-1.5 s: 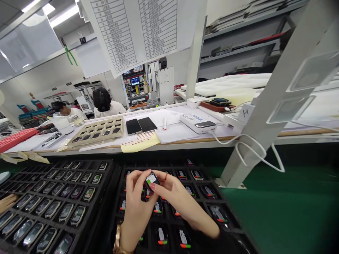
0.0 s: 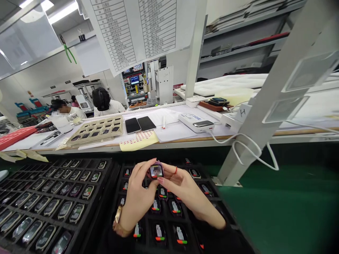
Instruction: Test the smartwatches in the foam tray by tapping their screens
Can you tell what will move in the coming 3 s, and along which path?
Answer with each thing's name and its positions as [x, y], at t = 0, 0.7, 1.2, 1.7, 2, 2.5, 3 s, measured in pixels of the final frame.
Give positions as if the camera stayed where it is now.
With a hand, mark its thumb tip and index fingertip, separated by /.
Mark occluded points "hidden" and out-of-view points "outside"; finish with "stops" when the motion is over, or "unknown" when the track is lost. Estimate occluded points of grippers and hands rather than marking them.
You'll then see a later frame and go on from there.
purple smartwatch: [157, 171] [160, 172] [161, 174] [155, 175] [150, 180] [150, 186] [145, 175]
left hand: [153, 177]/[156, 160] [159, 177]/[160, 164] [161, 179]/[161, 166] [155, 181]/[155, 166] [149, 189]/[149, 168] [135, 212]/[132, 191] outside
right hand: [158, 177]/[150, 163] [161, 175]/[152, 162] [162, 172]/[152, 164] [158, 181]/[148, 164] [150, 192]/[145, 163] [150, 194]/[149, 172] [143, 178]/[144, 173]

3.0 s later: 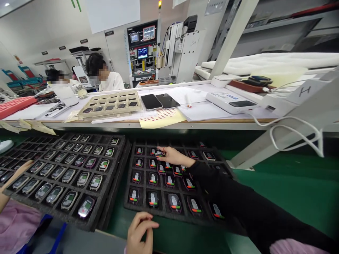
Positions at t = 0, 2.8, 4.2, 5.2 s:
right hand: [156, 156]/[156, 151] [170, 215]/[161, 195] [178, 197]/[170, 188] [214, 202]/[201, 187]

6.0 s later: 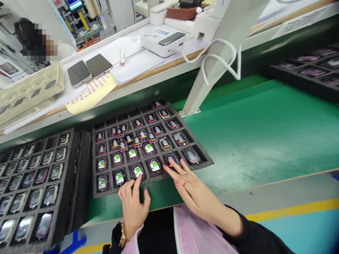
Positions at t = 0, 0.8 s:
right hand: [176, 182]/[164, 166] [205, 164]/[193, 149]

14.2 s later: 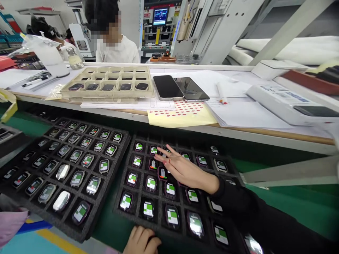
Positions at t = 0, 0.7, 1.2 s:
left hand: [149, 238]/[158, 240] [154, 243]/[161, 243] [155, 243]/[162, 243]
right hand: [163, 162]/[153, 159] [168, 168]/[160, 167] [177, 187]/[165, 183]

